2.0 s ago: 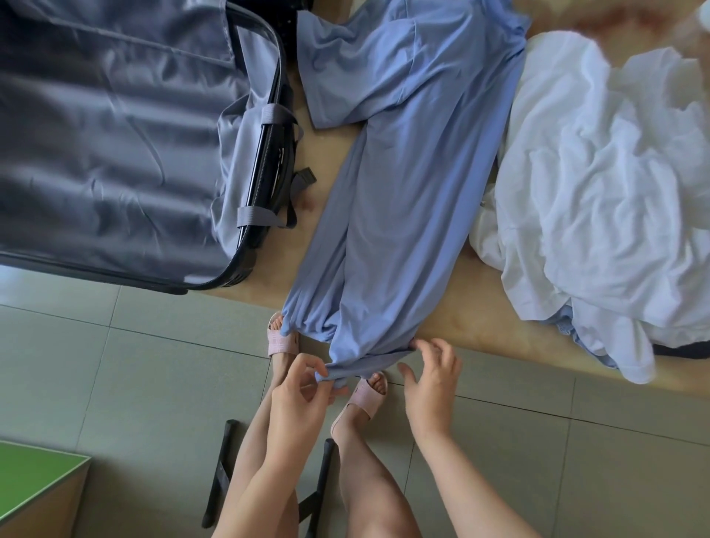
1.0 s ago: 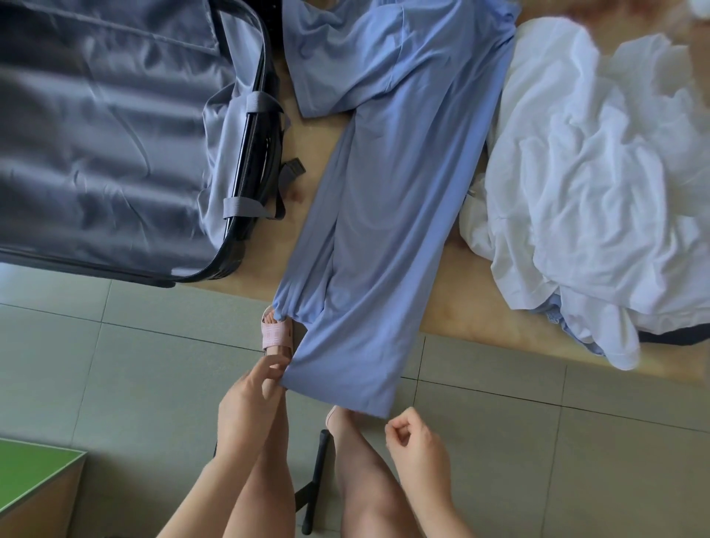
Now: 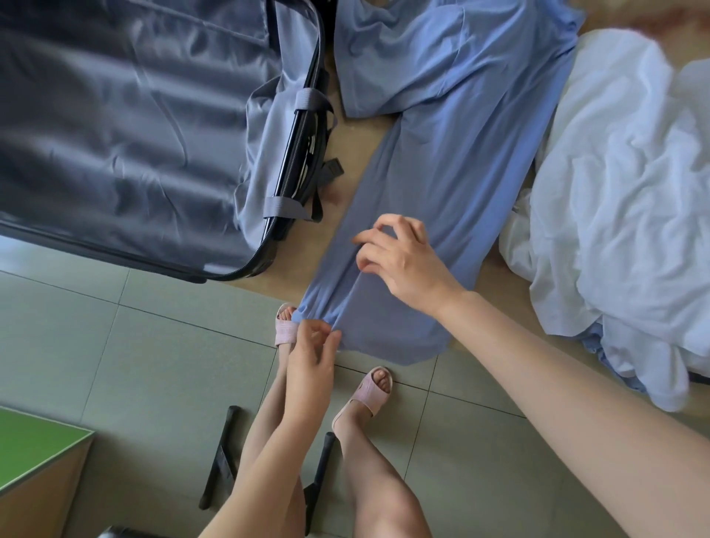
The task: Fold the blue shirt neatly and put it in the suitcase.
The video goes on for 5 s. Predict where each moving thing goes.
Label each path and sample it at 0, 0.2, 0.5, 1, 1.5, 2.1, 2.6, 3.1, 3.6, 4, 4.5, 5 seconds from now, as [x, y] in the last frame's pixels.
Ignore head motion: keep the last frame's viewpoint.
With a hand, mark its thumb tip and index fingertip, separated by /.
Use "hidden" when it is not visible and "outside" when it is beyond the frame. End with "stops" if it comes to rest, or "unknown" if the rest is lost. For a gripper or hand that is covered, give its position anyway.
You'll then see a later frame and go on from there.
light blue T-shirt: [444, 177] [439, 172] [434, 177] [435, 176] [443, 186] [450, 186] [443, 188] [440, 194] [440, 196] stops
left hand: [334, 331]/[330, 333] [294, 318]/[294, 320] [294, 305]/[292, 299] [329, 269]/[322, 276] [344, 301]/[338, 309] [337, 309]/[330, 315] [321, 335]/[315, 347] [337, 381]/[317, 382] [311, 366]/[313, 345] [339, 387]/[315, 352] [300, 379]/[309, 381] [309, 379]/[312, 369]
right hand: [370, 256]/[371, 264] [358, 233]/[351, 246] [360, 258]/[360, 249] [429, 312]/[434, 316] [474, 345]/[475, 348] [482, 353]/[490, 379] [448, 389]/[453, 390] [434, 405]/[431, 396] [432, 417]/[440, 402] [424, 428]/[437, 411] [430, 433]/[434, 416] [446, 425]/[433, 409]

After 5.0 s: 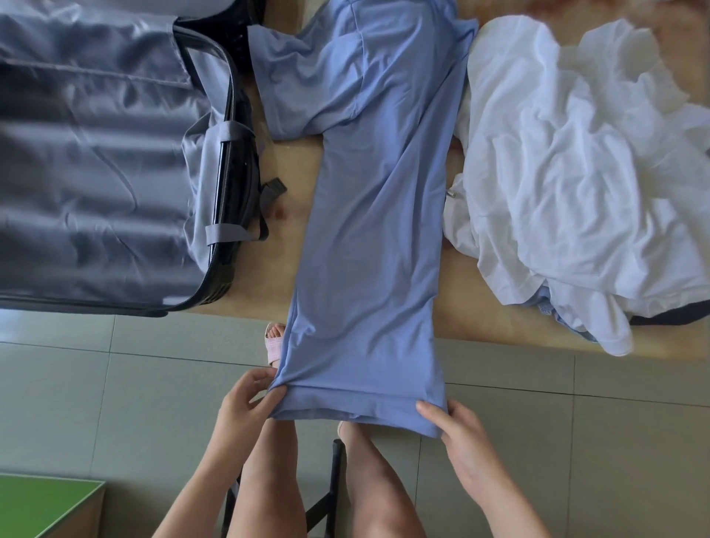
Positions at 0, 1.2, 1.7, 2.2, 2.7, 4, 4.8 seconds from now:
light blue T-shirt: [377, 200] [379, 197] [385, 159] [378, 136] [377, 138] [382, 204] [384, 197]
left hand: [282, 389]/[283, 380] [270, 379]/[270, 371] [281, 242]/[275, 232] [319, 125]/[299, 108] [323, 253]/[303, 243] [305, 315]/[293, 308] [332, 219]/[315, 205]
right hand: [414, 408]/[405, 396] [434, 388]/[445, 380] [482, 295]/[464, 248] [433, 158]/[469, 126] [413, 270]/[438, 262] [451, 325]/[454, 327] [441, 231]/[458, 228]

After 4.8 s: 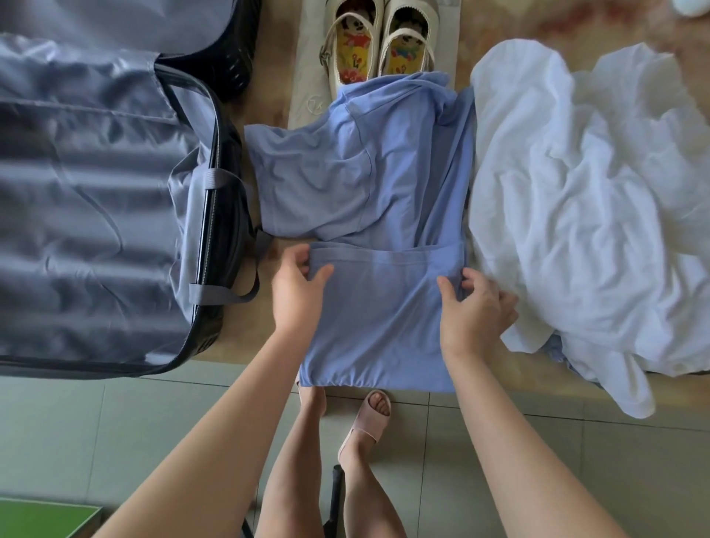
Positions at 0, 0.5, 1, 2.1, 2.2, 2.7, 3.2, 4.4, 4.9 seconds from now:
left hand: [327, 263]/[309, 248] [339, 256]/[325, 240] [319, 219]/[305, 190] [320, 270]/[310, 267] [321, 277]/[310, 278] [305, 323]/[296, 336] [319, 261]/[311, 263] [283, 146]/[273, 138] [302, 130]/[291, 105]
right hand: [444, 275]/[462, 271] [467, 277]/[480, 277] [390, 254]/[393, 233] [398, 308]/[413, 272] [421, 313]/[450, 284] [456, 372]/[460, 375] [463, 280]/[471, 288] [343, 232]/[344, 210] [256, 187]/[300, 178]

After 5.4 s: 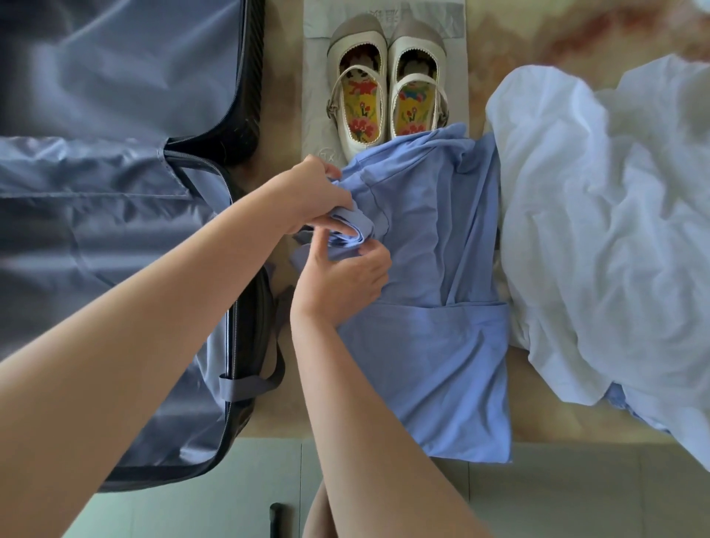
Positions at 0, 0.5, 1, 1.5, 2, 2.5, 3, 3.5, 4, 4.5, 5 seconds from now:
light blue T-shirt: [416, 294] [436, 297] [418, 297] [419, 296] [422, 293] [416, 293] stops
left hand: [353, 202]/[343, 180] [364, 174]/[388, 164] [413, 191]/[438, 167] [364, 258]/[368, 240] [368, 293]/[361, 279] [344, 303]/[342, 303] [353, 279]/[341, 280] [336, 292]/[335, 302] [386, 279]/[364, 276] [372, 310]/[369, 311] [393, 304]/[376, 293]
right hand: [324, 219]/[359, 239] [395, 275]/[394, 256] [416, 252]/[434, 251] [401, 276]/[406, 271] [381, 274]/[400, 273] [421, 287]/[418, 296] [392, 193]/[407, 178] [382, 131]/[392, 138] [383, 217]/[403, 234] [401, 265]/[398, 264] [400, 211]/[399, 234]

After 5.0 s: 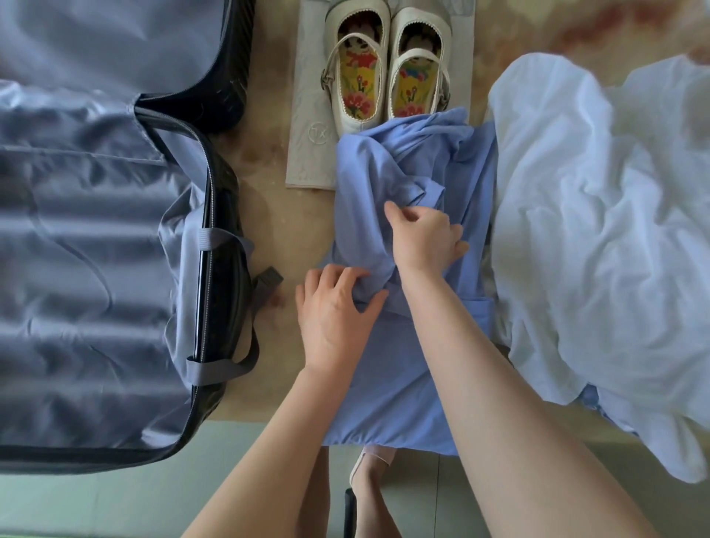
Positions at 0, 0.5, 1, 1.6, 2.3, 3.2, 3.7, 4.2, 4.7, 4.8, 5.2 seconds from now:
light blue T-shirt: [402, 286] [405, 284] [410, 285] [409, 284] [401, 286] [403, 295] [401, 328] [399, 373] [398, 388] [397, 384] [402, 376]
left hand: [377, 293]/[361, 280] [358, 297]/[367, 302] [374, 303]/[372, 296] [387, 252]/[382, 217] [360, 167]/[321, 154] [371, 169]/[357, 165] [354, 240]/[360, 222] [312, 416]/[333, 402] [319, 329]/[308, 314] [337, 299]/[322, 296] [309, 289]/[309, 291]
right hand: [391, 196]/[388, 220] [408, 194]/[415, 204] [432, 157]/[433, 168] [410, 224]/[431, 220] [424, 166]/[436, 165] [413, 169]/[444, 157] [487, 216]/[464, 209] [406, 446]/[395, 422] [471, 370]/[468, 361] [480, 325]/[490, 322] [515, 305]/[510, 314]

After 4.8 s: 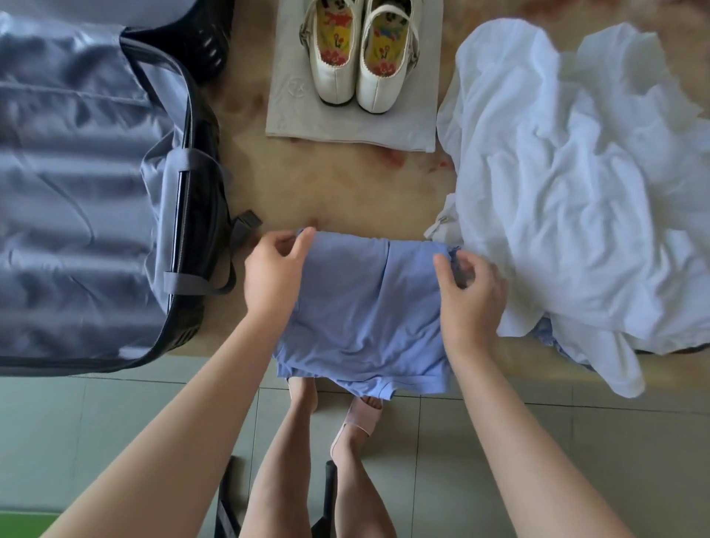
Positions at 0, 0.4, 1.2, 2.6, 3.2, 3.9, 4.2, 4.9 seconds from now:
light blue T-shirt: [366, 313] [372, 308] [368, 310] [369, 326] [358, 343] outside outside outside
left hand: [310, 229]/[297, 233] [285, 225]/[285, 230] [292, 282]/[279, 280] [311, 333]/[313, 287] [290, 330]/[295, 269] outside outside outside
right hand: [442, 254]/[453, 256] [476, 240]/[472, 251] [443, 342]/[453, 359] [423, 342]/[416, 303] [416, 346]/[423, 276] outside outside outside

